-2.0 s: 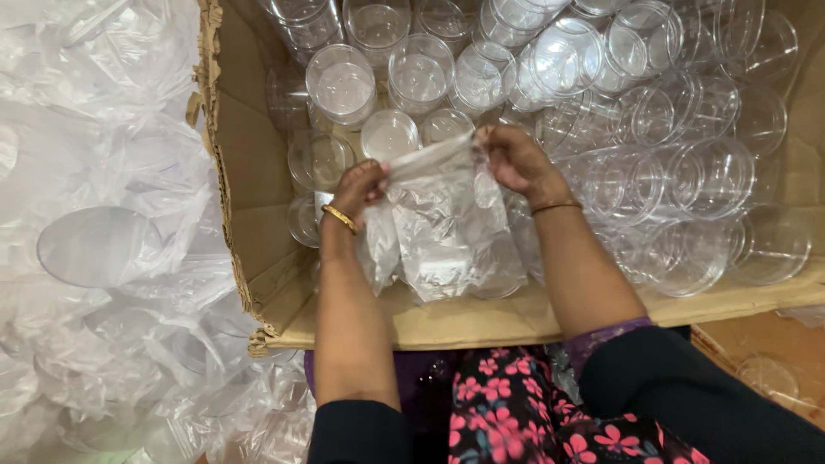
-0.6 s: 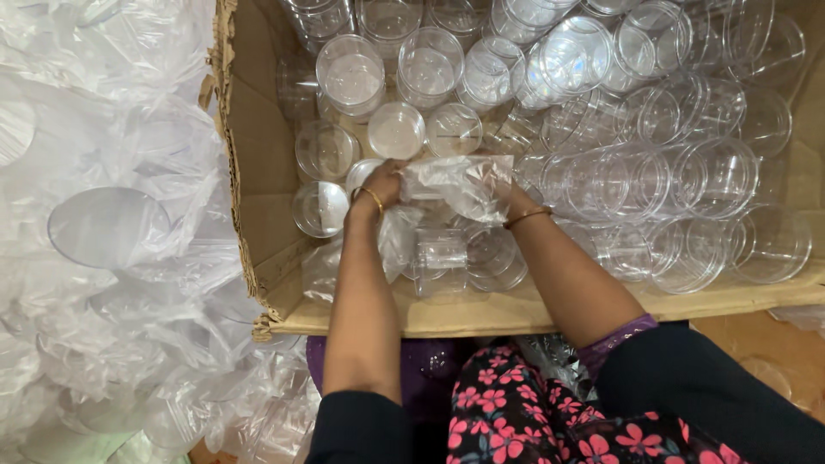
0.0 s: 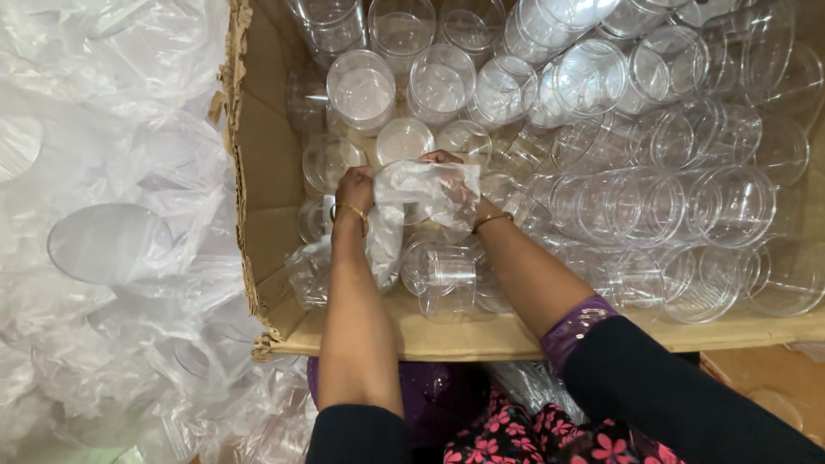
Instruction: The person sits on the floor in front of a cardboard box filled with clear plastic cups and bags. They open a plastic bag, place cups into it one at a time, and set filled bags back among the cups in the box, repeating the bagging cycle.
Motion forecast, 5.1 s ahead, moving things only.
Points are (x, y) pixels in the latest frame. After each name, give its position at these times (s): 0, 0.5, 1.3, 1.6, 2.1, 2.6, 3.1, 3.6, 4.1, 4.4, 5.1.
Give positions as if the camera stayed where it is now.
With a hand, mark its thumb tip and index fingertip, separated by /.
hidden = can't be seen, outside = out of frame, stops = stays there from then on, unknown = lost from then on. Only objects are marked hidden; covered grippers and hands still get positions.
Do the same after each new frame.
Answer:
clear plastic bag: (428, 189) (411, 179) hidden hidden hidden hidden hidden hidden hidden hidden hidden
clear plastic bag: (384, 245) (381, 241) (387, 229) (397, 230) (421, 224) (474, 201) (469, 187) (406, 200) (408, 197) (424, 194) (318, 187)
clear plastic cup: (406, 184) (385, 173) hidden hidden hidden hidden hidden hidden hidden hidden hidden
clear plastic cup: (463, 142) (463, 142) (463, 142) (463, 142) (463, 142) (463, 142) (463, 142) (402, 149) (402, 161) (422, 150) (340, 156)
left hand: (370, 162)/(375, 158) (346, 137)/(354, 134) (354, 129)/(377, 126) (368, 131)/(393, 131) (372, 144)/(383, 151) (432, 158)/(422, 163) (427, 140)/(426, 146) (358, 124)/(375, 109) (365, 128)/(381, 117) (379, 126)/(387, 120) (346, 134)/(349, 154)
right hand: (408, 151)/(397, 147) (394, 112)/(391, 94) (326, 66)/(311, 56) (392, 169)/(391, 155) (454, 129)/(447, 142) (491, 134)/(487, 133) (501, 126)/(493, 116) (427, 133)/(416, 125) (422, 124)/(409, 118) (449, 105)/(435, 111) (332, 105)/(316, 108)

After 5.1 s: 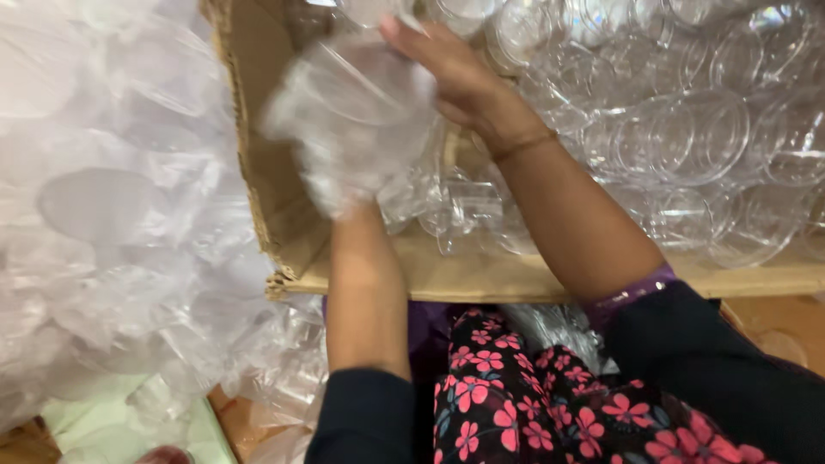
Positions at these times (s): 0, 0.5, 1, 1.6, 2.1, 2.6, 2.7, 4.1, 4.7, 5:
clear plastic bag: hidden (400, 173) (417, 178) (425, 168) (457, 173) (454, 149) (438, 150) outside hidden hidden
left hand: (382, 57)/(383, 81) (391, 100)/(391, 115) (422, 121)/(423, 118) (418, 95)/(421, 81) (425, 96)/(427, 103) (400, 87)/(388, 97) (395, 76)/(384, 79) (391, 103)/(401, 117) (443, 200)/(428, 183) (433, 183)/(420, 189)
right hand: (381, 17)/(358, 22) (416, 114)/(443, 137) (459, 85)/(463, 85) (443, 104)/(445, 105) (463, 80)/(454, 92) (487, 72)/(481, 70) (478, 67)/(474, 63) outside (643, 321)/(615, 304) (650, 355)/(623, 341)

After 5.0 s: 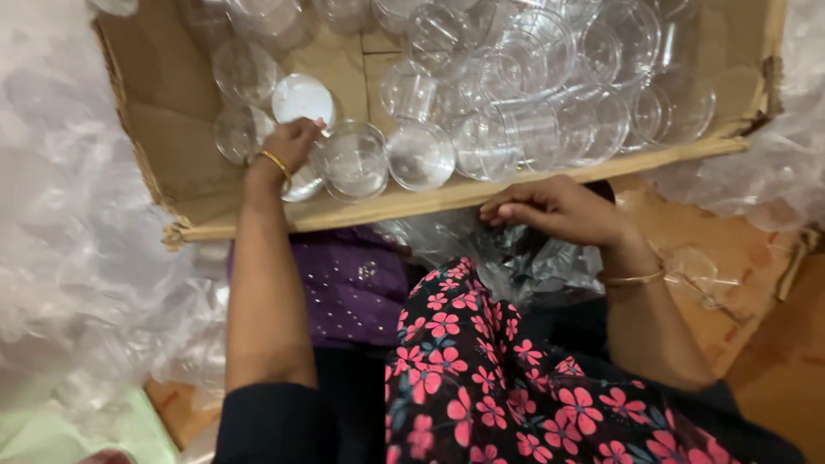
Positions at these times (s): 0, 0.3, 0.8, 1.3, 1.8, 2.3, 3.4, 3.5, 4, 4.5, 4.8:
clear plastic bag: (548, 264) (548, 264) (522, 260) (554, 200) (556, 142) (501, 159) (529, 198) (525, 170) (528, 106) (577, 101) (576, 99)
clear plastic cup: hidden hidden hidden hidden hidden hidden hidden hidden (545, 52) (525, 76) (528, 76)
left hand: (323, 121)/(319, 136) (315, 116)/(321, 119) (431, 140)/(442, 129) (530, 263)/(539, 187) (514, 141)/(526, 137) (498, 100)/(506, 94) (482, 151)/(457, 158) (486, 112)/(469, 117) (509, 13)/(521, 3) (489, 36)/(488, 21) (489, 48)/(492, 58)
right hand: (505, 214)/(488, 214) (570, 236)/(577, 230) (557, 265)/(580, 249) (609, 189)/(590, 188) (608, 162)/(661, 93) (517, 124)/(518, 118) (591, 172)/(598, 163) (580, 136)/(587, 129) (595, 42)/(594, 33) (544, 61)/(557, 40) (540, 60)/(563, 29)

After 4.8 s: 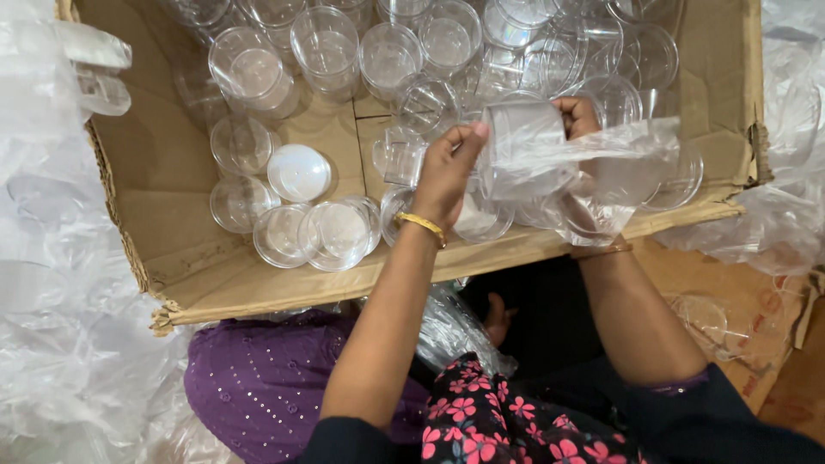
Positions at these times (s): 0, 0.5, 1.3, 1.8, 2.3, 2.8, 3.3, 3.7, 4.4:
clear plastic bag: (574, 168) (532, 151) hidden hidden hidden hidden hidden hidden hidden
bunch of clear plastic bags: (454, 329) (454, 329) (454, 329) (454, 329) (454, 329) (454, 329) (442, 322) (427, 222) (365, 185)
clear plastic cup: (523, 148) (502, 154) hidden hidden hidden hidden hidden hidden hidden
left hand: (482, 127)/(486, 134) (450, 134)/(447, 141) outside (37, 142)/outside outside unknown
right hand: (534, 132)/(555, 100) (521, 117)/(525, 104) (333, 134)/(307, 128) (291, 177)/(286, 159) (321, 159)/(322, 146) (322, 180)/(323, 167) (408, 299)/(416, 273) (395, 133)/(417, 125) (298, 157)/(297, 135)

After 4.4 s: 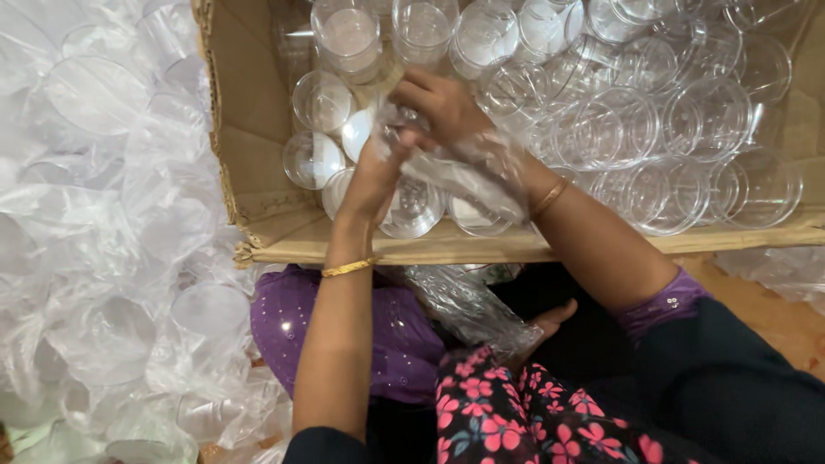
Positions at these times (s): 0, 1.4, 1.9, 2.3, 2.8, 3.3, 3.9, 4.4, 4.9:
bunch of clear plastic bags: (451, 161) (424, 172) (425, 193) (434, 209) (445, 205) (433, 201) (417, 185) (432, 202) (438, 203)
clear plastic bag: (470, 309) (470, 309) (471, 289) (523, 193) (539, 160) (454, 15) (442, 145) (446, 144) (461, 135)
left hand: (401, 136)/(407, 119) (402, 96)/(416, 86) (367, 82)/(396, 84) (440, 125)/(439, 119) (438, 126)/(443, 119) (391, 91)/(441, 115) (426, 120)/(427, 110) (423, 118)/(421, 90) (387, 124)/(402, 96)
right hand: (398, 121)/(403, 98) (461, 311)/(454, 291) (468, 276)/(457, 272) (464, 115)/(452, 98) (456, 131)/(450, 112) (480, 14)/(471, 2) (438, 255)/(416, 234) (458, 110)/(460, 105) (462, 110)/(465, 108)

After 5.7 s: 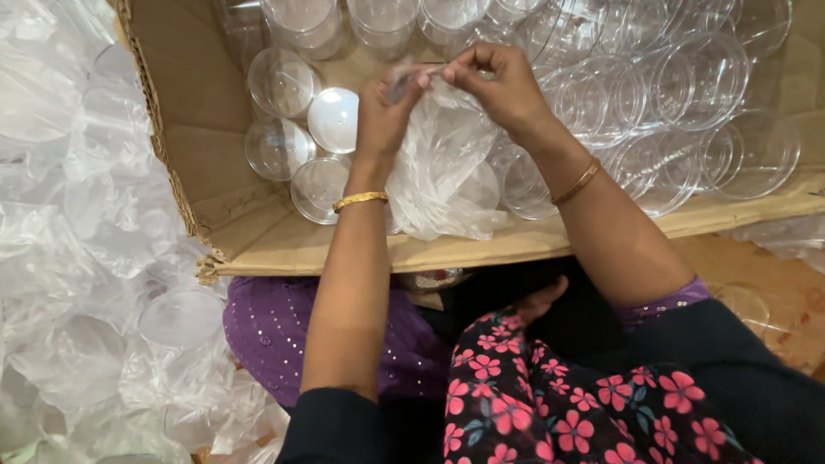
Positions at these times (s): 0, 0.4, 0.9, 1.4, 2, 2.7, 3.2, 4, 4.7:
bunch of clear plastic bags: (438, 196) (439, 202) (451, 211) (456, 214) (561, 214) (503, 166) (511, 179) (373, 167) (400, 180)
clear plastic bag: (445, 129) (436, 130) (451, 123) (484, 121) (587, 108) (500, 77) (540, 91) hidden hidden
clear plastic cup: hidden hidden hidden hidden hidden (500, 64) (544, 84) hidden hidden
left hand: (430, 81)/(435, 69) (418, 75)/(427, 71) (418, 77)/(429, 89) (418, 70)/(420, 90) (546, 75)/(544, 42) (456, 38)/(471, 32) (489, 79)/(486, 80) (286, 67)/(307, 48) (334, 72)/(347, 65)
right hand: (448, 72)/(450, 75) (447, 73)/(446, 71) (465, 47)/(457, 53) (639, 35)/(594, 40) (661, 65)/(632, 46) (556, 27)/(545, 23) (561, 65)/(569, 66) outside (374, 88)/(375, 90)

